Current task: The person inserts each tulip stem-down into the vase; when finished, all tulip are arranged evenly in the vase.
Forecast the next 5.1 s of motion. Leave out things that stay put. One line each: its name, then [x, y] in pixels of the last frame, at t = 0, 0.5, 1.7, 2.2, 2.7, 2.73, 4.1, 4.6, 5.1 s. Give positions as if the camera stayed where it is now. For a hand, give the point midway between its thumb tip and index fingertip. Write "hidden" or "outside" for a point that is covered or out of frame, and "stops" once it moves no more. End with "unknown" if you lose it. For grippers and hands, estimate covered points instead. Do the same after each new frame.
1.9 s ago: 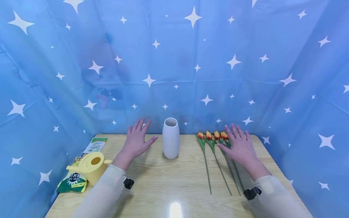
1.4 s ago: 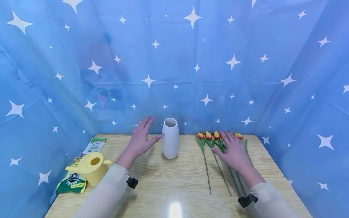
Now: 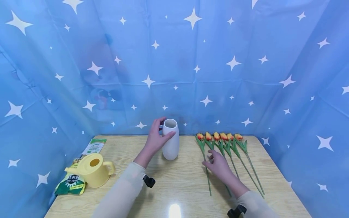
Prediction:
yellow-orange tulip: [203, 152] [204, 152] [207, 125] [218, 117] [220, 114] [220, 114] [217, 101] [201, 101] [186, 106]
right hand: [210, 157] [210, 161] [209, 137] [210, 129] [212, 122] [213, 121] [208, 105] [194, 107] [184, 113]

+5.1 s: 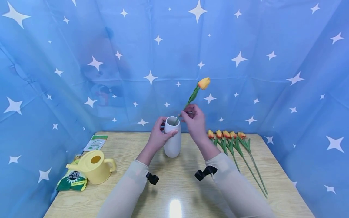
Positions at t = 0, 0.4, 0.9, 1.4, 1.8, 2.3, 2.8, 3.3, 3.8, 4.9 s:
yellow-orange tulip: [189, 103] [184, 107] [178, 112] [171, 121] stops
right hand: [187, 111] [185, 110] [180, 112] [176, 115] [178, 115] [194, 124] [215, 138] [221, 147] [221, 156] [222, 158]

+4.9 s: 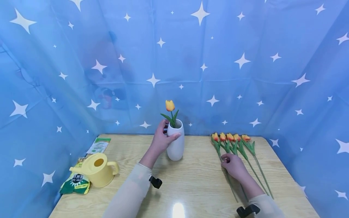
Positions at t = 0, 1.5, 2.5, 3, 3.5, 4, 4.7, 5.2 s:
yellow-orange tulip: [219, 153] [214, 144] [217, 138] [221, 133] [225, 130] [233, 127] [240, 118] [240, 108]
right hand: [226, 161] [220, 151] [217, 148] [218, 144] [220, 140] [225, 133] [231, 121] [229, 112]

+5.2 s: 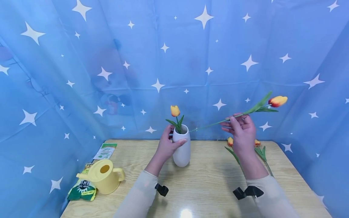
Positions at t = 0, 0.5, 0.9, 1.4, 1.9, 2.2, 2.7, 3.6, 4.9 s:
yellow-orange tulip: [248, 113] [236, 101] [215, 99] [200, 104] [191, 111] [188, 116] [185, 127] stops
right hand: [236, 117] [223, 109] [209, 109] [197, 114] [190, 121] [189, 123] [187, 123] [209, 138] [245, 167]

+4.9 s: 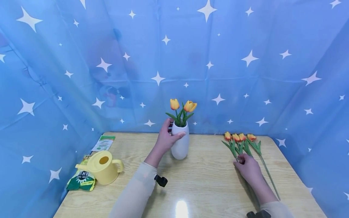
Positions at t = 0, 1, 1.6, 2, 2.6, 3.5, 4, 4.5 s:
yellow-orange tulip: [235, 153] [235, 154] [230, 150] [229, 147] [230, 152] [239, 151] [243, 138] [245, 130]
right hand: [241, 160] [242, 161] [239, 156] [238, 152] [237, 151] [232, 149] [232, 141] [233, 131]

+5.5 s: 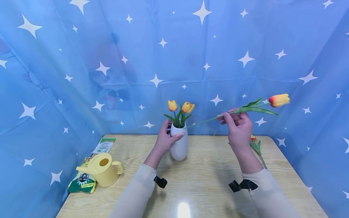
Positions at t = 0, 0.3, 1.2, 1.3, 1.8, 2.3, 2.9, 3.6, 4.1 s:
yellow-orange tulip: [240, 110] [234, 107] [199, 112] [195, 113] [186, 114] [181, 116] [175, 120] stops
right hand: [231, 113] [225, 110] [194, 118] [191, 119] [186, 119] [182, 121] [178, 122] stops

